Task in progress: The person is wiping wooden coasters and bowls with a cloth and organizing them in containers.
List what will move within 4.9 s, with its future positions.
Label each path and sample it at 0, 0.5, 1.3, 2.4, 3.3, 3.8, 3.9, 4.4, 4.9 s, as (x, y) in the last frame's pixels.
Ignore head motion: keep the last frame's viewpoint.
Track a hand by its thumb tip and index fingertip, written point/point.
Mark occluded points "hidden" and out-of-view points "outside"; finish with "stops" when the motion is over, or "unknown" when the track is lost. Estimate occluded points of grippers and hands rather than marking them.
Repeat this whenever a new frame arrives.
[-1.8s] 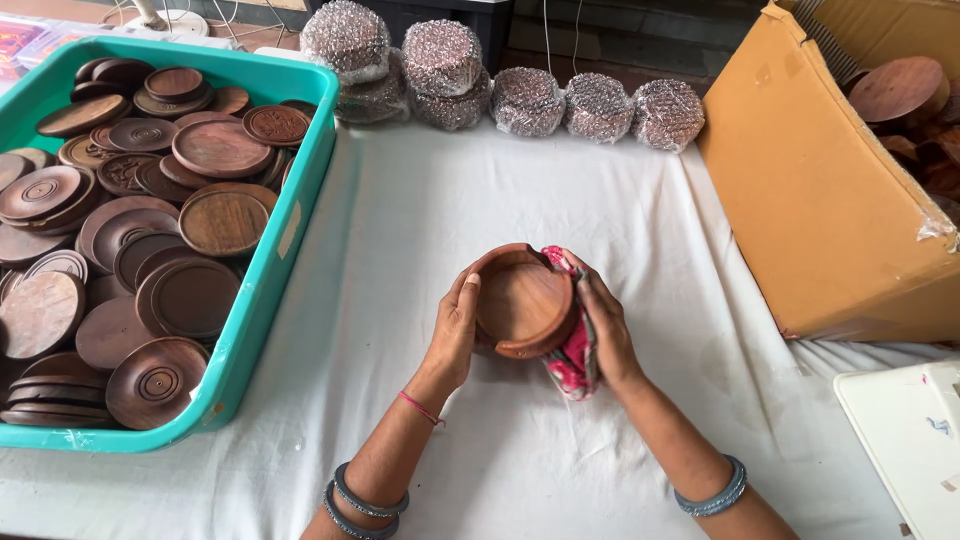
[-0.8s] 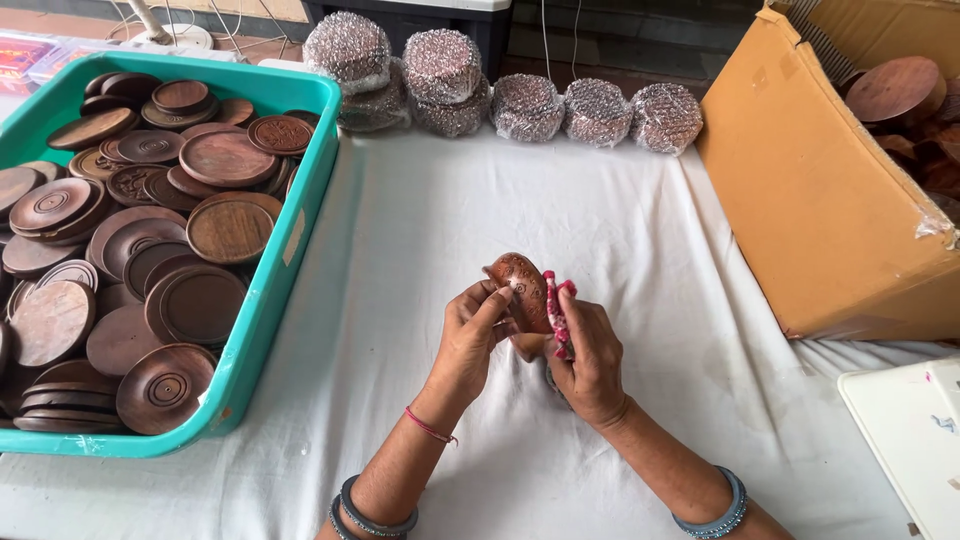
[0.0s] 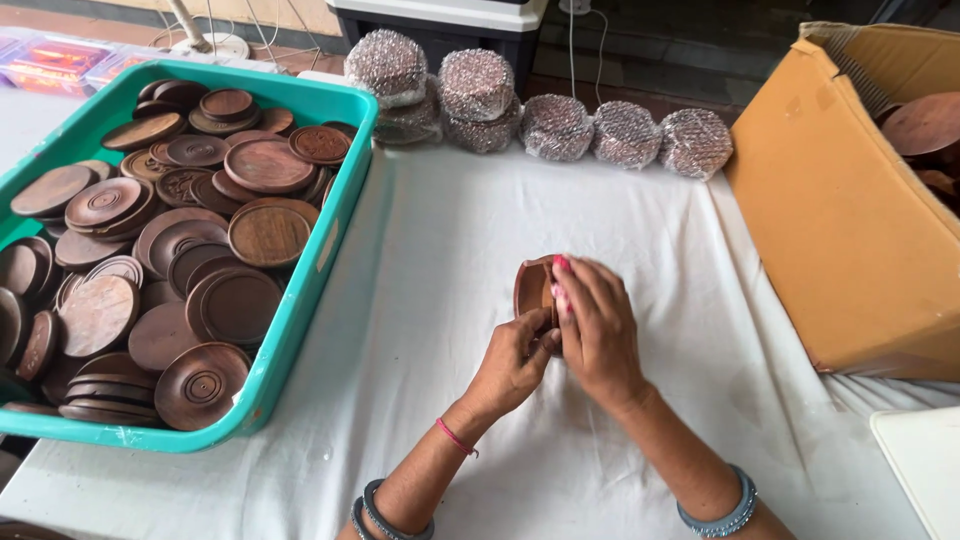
notched wooden coaster holder bowl: (540, 300) (537, 299) (550, 311) (561, 324) (543, 329) (514, 317) (515, 319) (546, 328) (554, 327)
pink patterned cloth: (559, 285) (558, 260) (580, 325) (573, 291) (513, 281) (550, 355) (525, 280) (542, 277) (560, 274)
left hand: (561, 329)/(564, 320) (550, 322)/(556, 314) (538, 333)/(545, 314) (562, 391)/(566, 367) (566, 398)/(567, 363) (537, 362)/(539, 351) (546, 374)/(544, 361) (565, 403)/(561, 384) (547, 363)/(562, 362)
right hand: (561, 297)/(558, 261) (554, 270)/(553, 246) (580, 260)/(554, 263) (584, 295)/(567, 270) (534, 268)/(519, 281) (542, 312)/(524, 283) (536, 294)/(517, 265) (568, 278)/(546, 298) (536, 308)/(538, 288)

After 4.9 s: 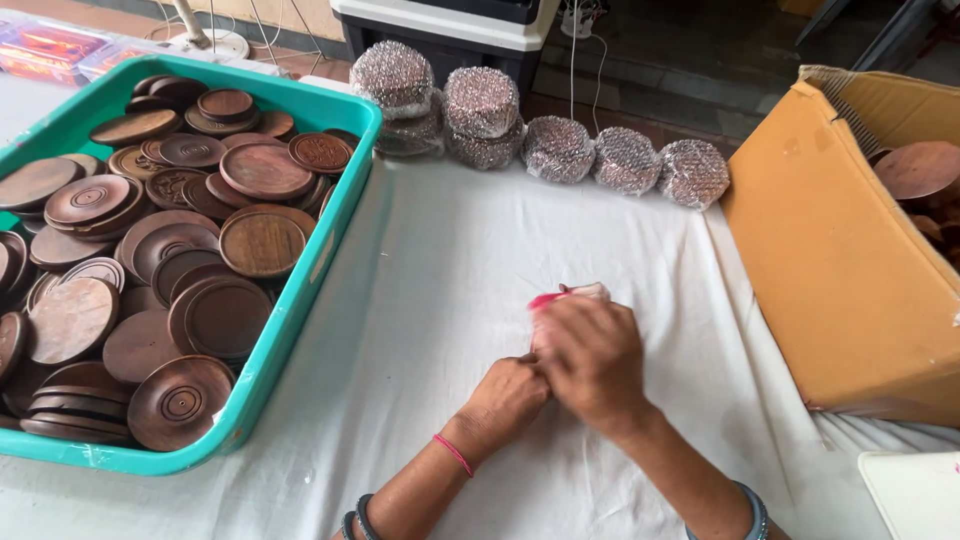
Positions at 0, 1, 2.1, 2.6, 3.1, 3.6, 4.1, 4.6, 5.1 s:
notched wooden coaster holder bowl: (556, 351) (573, 350) (540, 333) (524, 352) (544, 330) (547, 343) (531, 325) (535, 332) (498, 325)
pink patterned cloth: (567, 299) (614, 349) (573, 354) (526, 298) (566, 355) (577, 327) (558, 296) (573, 347) (555, 325)
left hand: (546, 387)/(562, 387) (550, 407)/(556, 334) (542, 371)/(522, 320) (537, 370)/(533, 345) (527, 385)/(527, 373) (568, 388)/(528, 286) (545, 355)/(516, 289) (541, 346)/(502, 289) (492, 316)/(469, 272)
right hand: (542, 331)/(544, 312) (572, 293)/(593, 316) (588, 285)/(564, 296) (518, 328)/(508, 301) (560, 282)/(533, 295) (551, 291)/(557, 293) (575, 268)/(556, 271) (590, 289)/(573, 296) (597, 275)/(560, 284)

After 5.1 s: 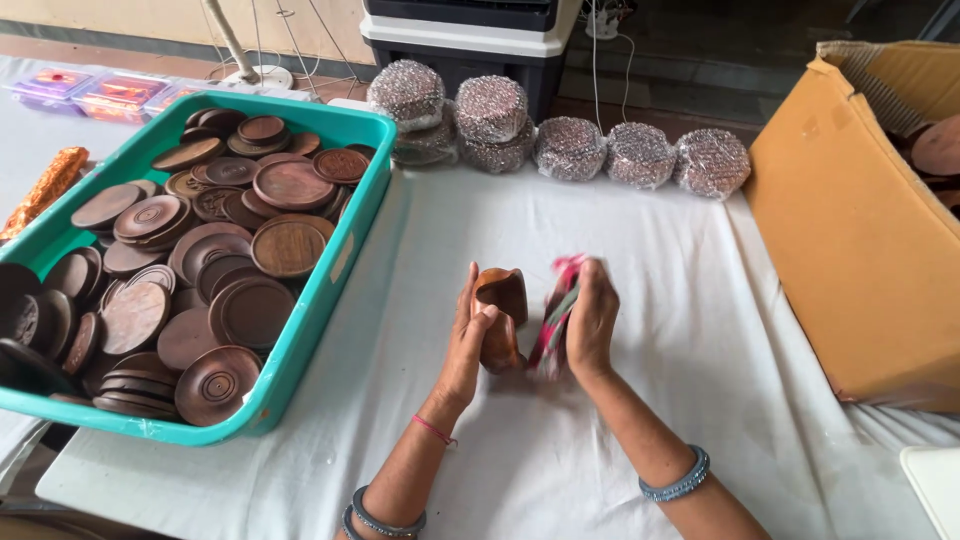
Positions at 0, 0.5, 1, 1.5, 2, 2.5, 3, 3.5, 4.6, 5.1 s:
notched wooden coaster holder bowl: (501, 318) (485, 310) (505, 319) (502, 316) (501, 312) (514, 300) (514, 300) (514, 300) (520, 297) (486, 290)
pink patterned cloth: (557, 315) (519, 296) (509, 316) (502, 321) (489, 336) (514, 327) (526, 317) (511, 335) (518, 335) (492, 354)
left hand: (492, 308)/(473, 269) (460, 292)/(457, 258) (496, 312)/(496, 271) (477, 288)/(499, 270) (465, 281)/(490, 268) (500, 297)/(497, 267) (509, 305)/(478, 252) (512, 305)/(490, 260) (516, 303)/(490, 263) (457, 282)/(449, 275)
right hand: (594, 263)/(560, 274) (512, 337)/(514, 278) (513, 331)/(513, 287) (507, 350)/(490, 297) (501, 373)/(484, 325) (506, 343)/(499, 309) (517, 327)/(506, 308) (509, 335)/(495, 305) (512, 342)/(511, 308) (496, 365)/(500, 315)

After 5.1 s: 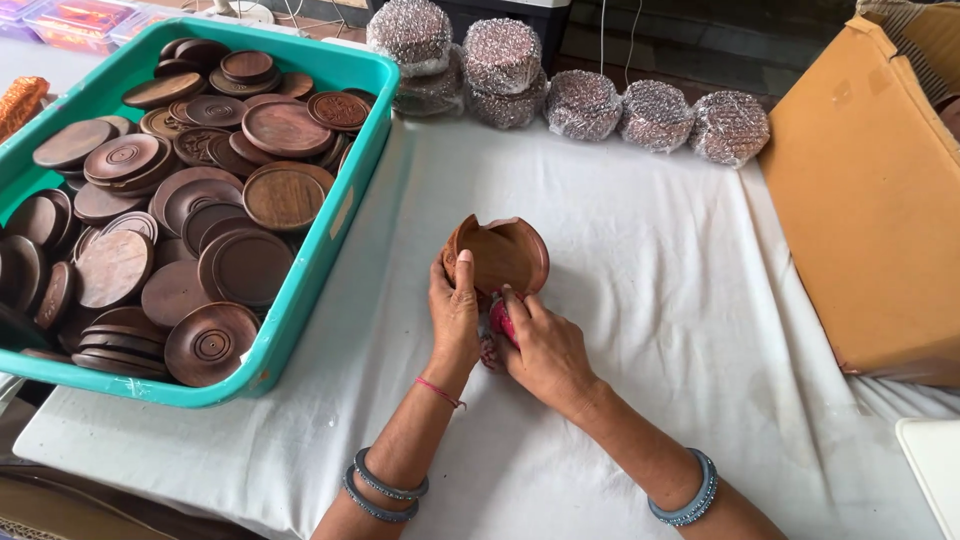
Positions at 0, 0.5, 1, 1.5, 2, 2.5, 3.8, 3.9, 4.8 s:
notched wooden coaster holder bowl: (497, 260) (496, 244) (476, 240) (475, 241) (496, 300) (496, 312) (505, 317) (500, 312) (505, 294)
pink patterned cloth: (499, 327) (498, 320) (505, 311) (500, 314) (577, 260) (556, 294) (555, 281) (552, 281) (540, 270)
left hand: (467, 250)/(456, 242) (442, 244)/(453, 236) (448, 237)/(425, 219) (436, 238)/(427, 222) (467, 255)/(477, 239) (471, 260)/(485, 255) (506, 283)/(506, 260) (498, 276)/(496, 258) (519, 281)/(505, 244)
right hand: (503, 338)/(510, 287) (497, 336)/(505, 272) (489, 328)/(500, 274) (498, 325)/(481, 280) (576, 273)/(569, 240) (567, 306)/(542, 296) (554, 297)/(543, 285) (554, 297)/(543, 287) (522, 317)/(521, 299)

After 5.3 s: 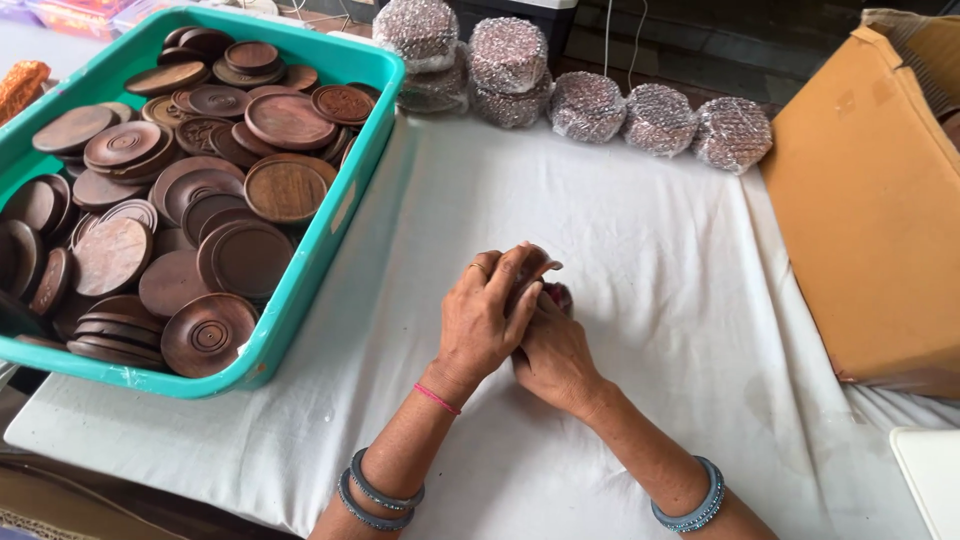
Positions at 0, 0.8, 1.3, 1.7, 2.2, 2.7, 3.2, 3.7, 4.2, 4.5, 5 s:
notched wooden coaster holder bowl: (525, 288) (490, 281) (474, 262) (511, 280) (521, 313) (523, 288) (520, 263) (535, 276) (553, 297) (539, 288) (563, 311)
pink patterned cloth: (557, 297) (559, 280) (512, 310) (571, 300) (576, 343) (572, 297) (590, 280) (589, 275) (587, 288) (560, 349) (730, 382)
left hand: (539, 288)/(527, 246) (439, 249)/(450, 248) (420, 256)/(434, 242) (457, 251)/(475, 242) (472, 248)/(511, 253) (509, 259)/(524, 275) (533, 288)/(529, 264) (542, 317)/(542, 311) (552, 323)/(564, 304) (550, 332)/(559, 320) (564, 364)/(574, 355)
right hand: (519, 339)/(512, 312) (555, 305)/(547, 262) (508, 340)/(496, 296) (579, 285)/(563, 266) (559, 298)/(546, 302) (551, 301)/(556, 288) (572, 285)/(584, 257) (586, 274)/(580, 246) (601, 272)/(579, 254) (582, 281)/(557, 284) (709, 325)/(720, 336)

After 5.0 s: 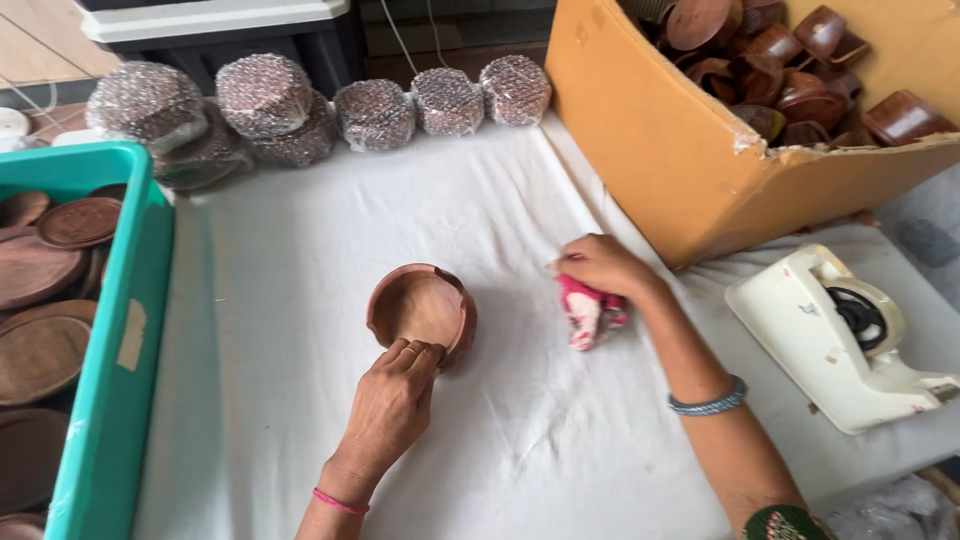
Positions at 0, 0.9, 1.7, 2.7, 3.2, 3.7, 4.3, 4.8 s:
pink patterned cloth: (590, 307) (669, 329) (695, 336) hidden hidden (707, 329) (519, 434) (492, 333)
round reddish wooden coaster: (24, 267) (24, 267) (24, 267) (24, 267) (26, 243) (6, 223) (337, 311) (347, 317)
left hand: (433, 370)/(439, 357) (442, 379)/(447, 359) (438, 369)/(443, 345) (333, 358)/(315, 319) (68, 249)/outside outside (297, 316)/(299, 310) (308, 320)/(308, 304)
right hand: (553, 267)/(568, 271) (653, 274)/(647, 262) (656, 287)/(665, 271) (473, 289)/(476, 266) (604, 313)/(610, 288) (674, 369)/(697, 316) (543, 440)/(487, 401) (495, 326)/(474, 287)

